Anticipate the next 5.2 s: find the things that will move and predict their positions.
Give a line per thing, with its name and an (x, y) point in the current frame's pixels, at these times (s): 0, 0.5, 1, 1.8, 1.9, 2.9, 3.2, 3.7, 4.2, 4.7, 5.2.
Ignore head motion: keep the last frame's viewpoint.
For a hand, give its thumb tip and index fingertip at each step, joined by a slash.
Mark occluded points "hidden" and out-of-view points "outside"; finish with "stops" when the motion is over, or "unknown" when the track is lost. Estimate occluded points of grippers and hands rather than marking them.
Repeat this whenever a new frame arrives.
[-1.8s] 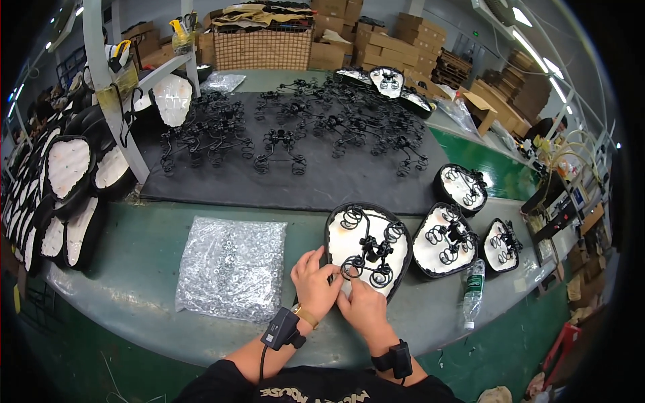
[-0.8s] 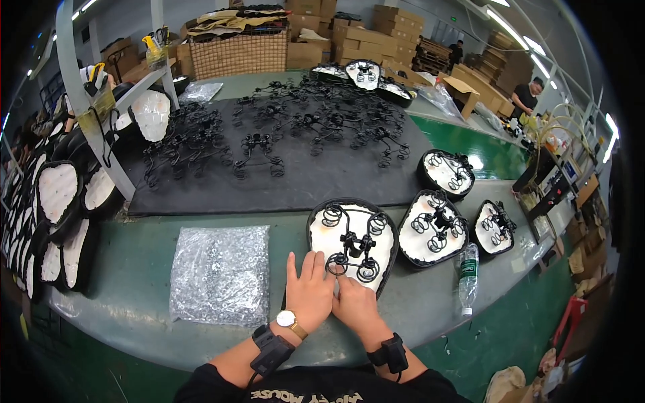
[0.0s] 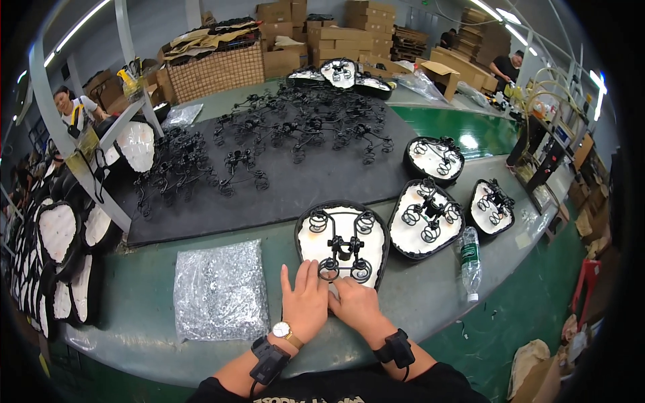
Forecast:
black bicycle saddle with springs fitted: (342, 252) (341, 252) (337, 252) (332, 252) (332, 252) (335, 260) (459, 245) (509, 250) (502, 236) stops
left hand: (324, 293)/(321, 279) (325, 295)/(327, 271) (323, 300)/(320, 274) (319, 296)/(318, 269) (319, 296)/(318, 269) (305, 301)/(302, 277) (339, 316)/(344, 302) (318, 323)/(322, 312) (311, 316)/(308, 307) (296, 321)/(294, 315) (108, 282)/(103, 275)
right hand: (326, 292)/(332, 277) (328, 292)/(332, 283) (331, 292)/(334, 287) (330, 290)/(328, 283) (330, 289)/(328, 283) (356, 308)/(378, 271) (476, 310)/(486, 276) (499, 264)/(514, 273) (367, 284)/(365, 256) (233, 388)/(213, 367) (279, 321)/(270, 313)

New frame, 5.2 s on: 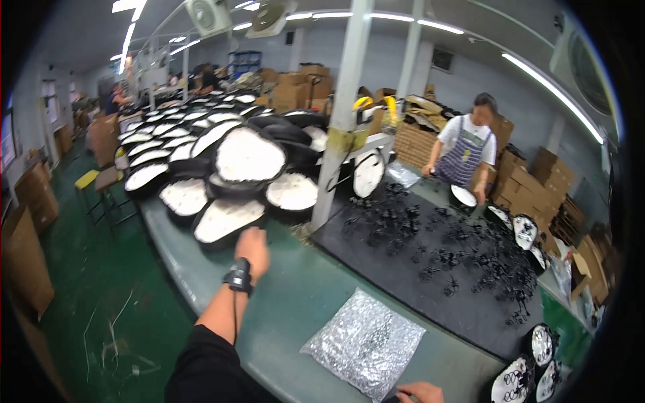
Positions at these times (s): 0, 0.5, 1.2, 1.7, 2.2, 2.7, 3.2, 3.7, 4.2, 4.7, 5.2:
black bicycle saddle with white underside: (230, 221) (226, 231) (371, 333) (435, 380) (440, 381) (440, 381) (427, 383) (424, 385) (435, 382) stops
black metal saddle spring frame: (437, 268) (437, 268) (481, 321) (481, 396) (464, 379) (464, 377) (456, 376) (447, 374) (466, 374) (449, 376) (446, 379)
left hand: (261, 243)/(262, 234) (225, 256)/(225, 245) (305, 354)/(322, 355) (413, 352)/(423, 350) outside (429, 367)/(435, 349) (436, 368)/(442, 350) (426, 366)/(436, 348) (419, 378)/(428, 359) outside/(422, 383) outside/(424, 386)
right hand: (400, 393)/(403, 385) (454, 301)/(460, 290) (488, 324)/(484, 338) outside outside (443, 402)/(457, 402) outside (431, 402)/outside outside/(464, 386) outside/(453, 400) outside

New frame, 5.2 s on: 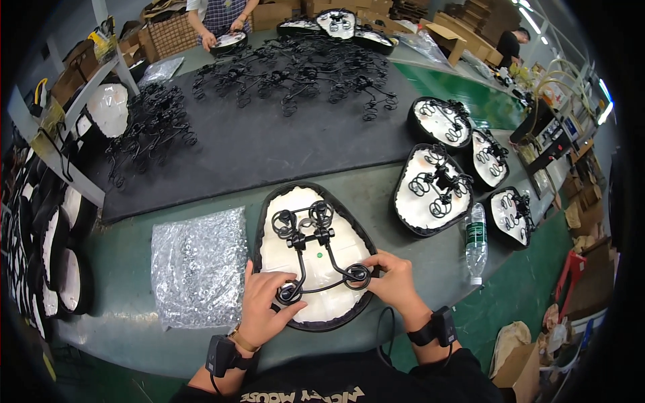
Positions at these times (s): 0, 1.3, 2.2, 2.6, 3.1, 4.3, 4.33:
left hand: (304, 303)/(294, 278) (300, 294)/(292, 279) (298, 290)/(290, 275) (299, 292)/(287, 275) (302, 288)/(292, 277) (311, 311)/(298, 280) (305, 308)/(294, 276)
right hand: (353, 279)/(362, 265) (349, 283)/(353, 263) (350, 279)/(353, 260) (335, 282)/(335, 239) (344, 256)/(342, 229) stops

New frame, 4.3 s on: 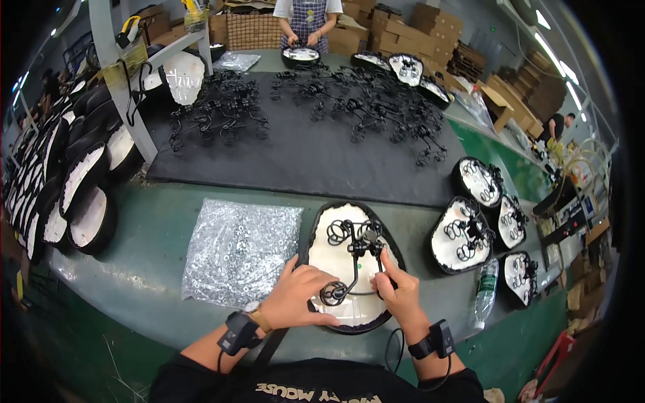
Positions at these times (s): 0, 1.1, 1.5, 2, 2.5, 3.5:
black bicycle saddle with white underside: (352, 267) (352, 267) (352, 267) (352, 267) (352, 267) (434, 268)
black metal saddle spring frame: (361, 262) (354, 259) (361, 258) (358, 260) (358, 260) (455, 267)
left hand: (336, 310)/(334, 280) (337, 246)/(343, 216) (356, 287)/(347, 247) (231, 261)/(231, 255) (233, 247)/(233, 233) (280, 220)/(272, 230)
right hand: (379, 276)/(381, 251) (370, 278)/(376, 251) (377, 276)/(380, 250) (404, 277)/(400, 273) (405, 275)/(410, 262) (475, 299)/(473, 285)

